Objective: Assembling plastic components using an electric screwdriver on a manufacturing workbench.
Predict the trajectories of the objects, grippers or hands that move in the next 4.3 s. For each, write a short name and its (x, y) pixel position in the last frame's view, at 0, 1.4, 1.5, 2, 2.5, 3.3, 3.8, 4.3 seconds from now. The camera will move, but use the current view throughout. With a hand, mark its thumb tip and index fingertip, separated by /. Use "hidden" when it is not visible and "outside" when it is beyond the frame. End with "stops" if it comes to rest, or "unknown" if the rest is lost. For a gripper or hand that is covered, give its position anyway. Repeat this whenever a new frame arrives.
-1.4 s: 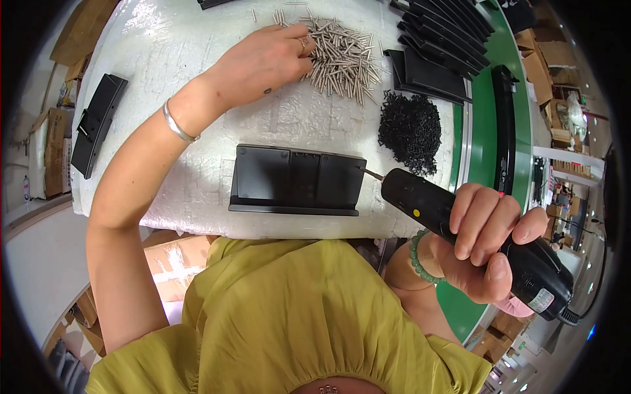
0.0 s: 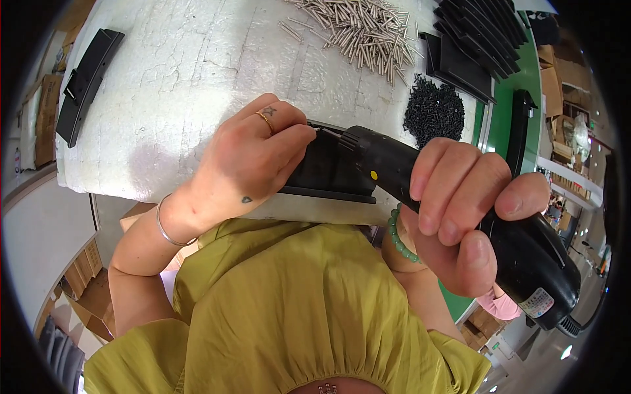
black electric screwdriver: (463, 207) (518, 183) (515, 181) (519, 208) (523, 219) (506, 242) (507, 225) (496, 229)
silver metal pin: (315, 129) hidden hidden (325, 167) stops
left hand: (296, 144)/(307, 134) (314, 210)/(353, 155) (320, 213)/(359, 160) (396, 132)/(410, 122) (412, 124)/(414, 117) (393, 138)/(399, 129) (288, 28)/(294, 23) (306, 99)/(317, 92)
right hand: (465, 252)/(515, 203) (520, 174)/(535, 148) (517, 172)/(532, 145) (537, 217)/(559, 186) (547, 246)/(574, 221) (526, 291)/(554, 267) (526, 256)/(553, 226) (519, 265)/(548, 233)

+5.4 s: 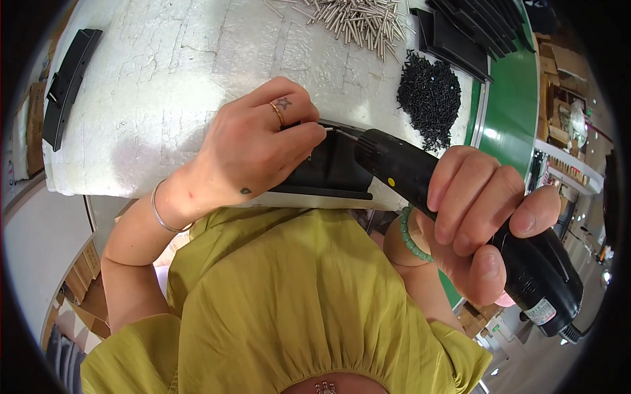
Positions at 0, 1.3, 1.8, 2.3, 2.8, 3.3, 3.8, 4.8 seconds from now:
black electric screwdriver: (471, 217) (579, 171) (588, 155) (597, 133) (605, 167) (577, 144) (542, 176) (509, 217)
black plastic panel: (317, 169) (255, 97) (69, 63) (75, 60) (73, 71) (71, 82) stops
black plastic panel: hidden outside outside outside outside (215, 19) (247, 133) (275, 122)
left hand: (303, 137)/(308, 135) (249, 134)/(273, 46) (71, 76)/(55, 54) unknown

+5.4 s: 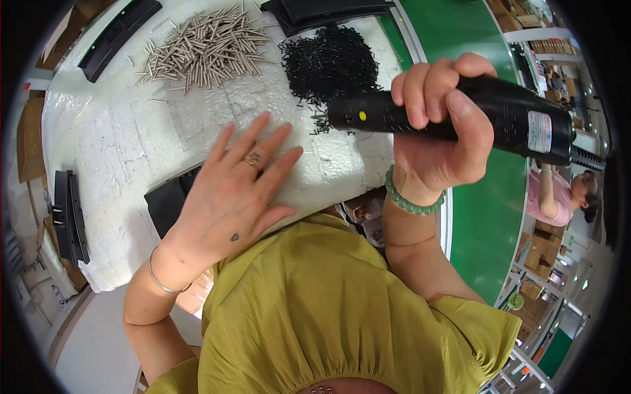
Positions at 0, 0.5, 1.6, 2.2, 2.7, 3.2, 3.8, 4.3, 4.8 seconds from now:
black electric screwdriver: (454, 114) (424, 82) (397, 198) (299, 135) (204, 206) (189, 205) (156, 219) (138, 233) (360, 112)
black plastic panel: (177, 200) (230, 187) (232, 189) (232, 189) (239, 188) (241, 191) (242, 191) (250, 187) (236, 186)
silver metal pin: hidden hidden hidden (155, 106) (198, 179) (197, 178) (199, 178) (210, 174) (210, 188)
left hand: (283, 211)/(293, 150) (254, 215)/(258, 155) (268, 147)/(274, 132) (157, 105)/(155, 90) (206, 192)/(199, 185) (206, 188)/(201, 183) (215, 189)/(207, 188) (228, 192)/(219, 188) (223, 195)/(215, 195)
right hand: (459, 98)/(462, 54) (425, 62)/(419, 25) (458, 286)/(530, 187) unknown

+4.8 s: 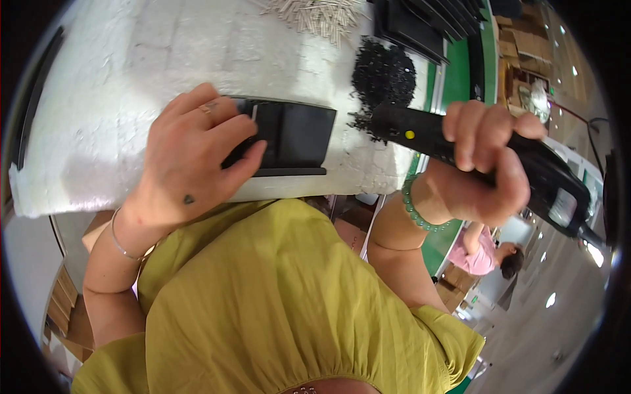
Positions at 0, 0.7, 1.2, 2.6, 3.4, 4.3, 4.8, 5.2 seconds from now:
black electric screwdriver: (483, 158) (490, 169) (508, 175) (462, 175) (436, 163) (478, 147) (468, 149) (479, 162)
black plastic panel: (268, 138) (263, 145) (263, 145) (263, 145) (270, 147) (267, 143) (263, 153) (241, 149)
silver metal pin: hidden hidden hidden (265, 88) (273, 107) (271, 114) hidden hidden
left hand: (248, 140)/(245, 136) (340, 109)/(356, 91) (375, 100)/(377, 84) (252, 94)/(258, 85) (252, 115)/(255, 110) (256, 137)/(258, 126) (237, 182)/(250, 133) (276, 106)/(286, 84)
right hand: (508, 164)/(531, 113) (524, 196)/(549, 164) (536, 209)/(557, 184) (503, 222)/(533, 179) (456, 223)/(500, 171) (517, 189)/(564, 139) (462, 135)/(479, 106) (485, 155)/(508, 125)

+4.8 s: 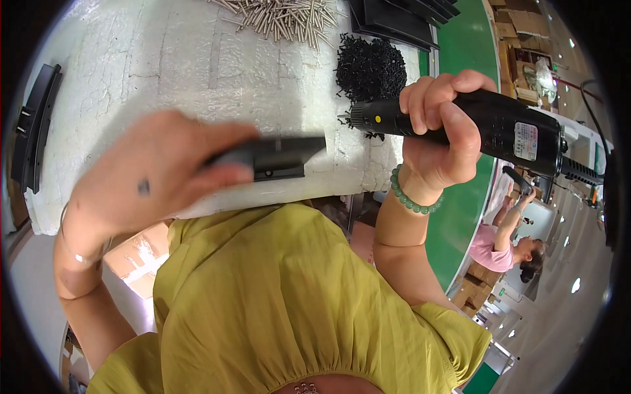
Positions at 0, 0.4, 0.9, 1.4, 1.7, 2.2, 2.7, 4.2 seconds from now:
black electric screwdriver: (458, 123) (473, 135) (504, 159) (494, 165) (486, 172) (482, 169) (414, 149) (319, 90)
black plastic panel: (261, 158) (241, 157) (241, 157) (241, 157) (241, 157) (241, 157) (243, 153) (246, 150)
left hand: (235, 186)/(244, 140) (265, 111)/(271, 89) (373, 95)/(382, 84) (369, 103)/(366, 91) (355, 93)/(370, 76) (224, 26)/(226, 19) (209, 132)/(213, 119) (238, 152)/(232, 138)
right hand: (450, 109)/(463, 77) (478, 127)/(497, 91) (536, 188)/(560, 159) (530, 210)/(549, 183) (513, 217)/(539, 189) (513, 204)/(534, 172) (458, 225)/(507, 132) (361, 157)/outside

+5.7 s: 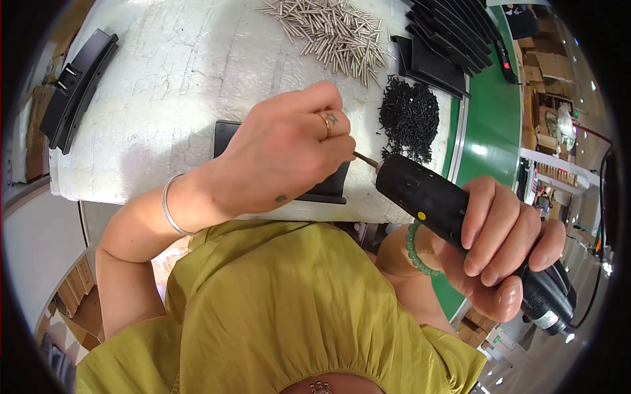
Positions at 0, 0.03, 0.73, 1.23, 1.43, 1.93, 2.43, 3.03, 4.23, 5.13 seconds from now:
black electric screwdriver: (473, 234) (473, 234) (474, 214) (438, 190) (432, 184) (414, 172) (411, 174) (496, 165) (492, 194) (477, 278)
black plastic panel: (286, 167) (286, 167) (286, 167) (289, 169) (288, 169) (292, 168) (292, 174) (110, 50) (130, 2) (515, 253)
silver metal pin: (279, 139) (279, 139) (279, 139) hidden hidden hidden hidden (127, 79) hidden hidden
silver metal pin: hidden hidden hidden (296, 137) (298, 137) hidden hidden (128, 48) hidden hidden
left hand: (327, 157)/(340, 144) (330, 156)/(342, 142) (287, 70)/(291, 63) (283, 145)/(286, 139) (283, 145)/(286, 139) (285, 144)/(280, 143) (286, 152)/(288, 146) (99, 45)/(171, 29) (98, 94)/(125, 23) (455, 158)/(475, 156)
right hand: (501, 293)/(536, 261) (500, 293)/(536, 263) (503, 250)/(526, 215) (461, 244)/(499, 182) (448, 236)/(484, 176) (401, 216)/(446, 164) (398, 208)/(441, 153) (523, 175)/(532, 150) (499, 199)/(509, 169) (480, 283)/(491, 268)

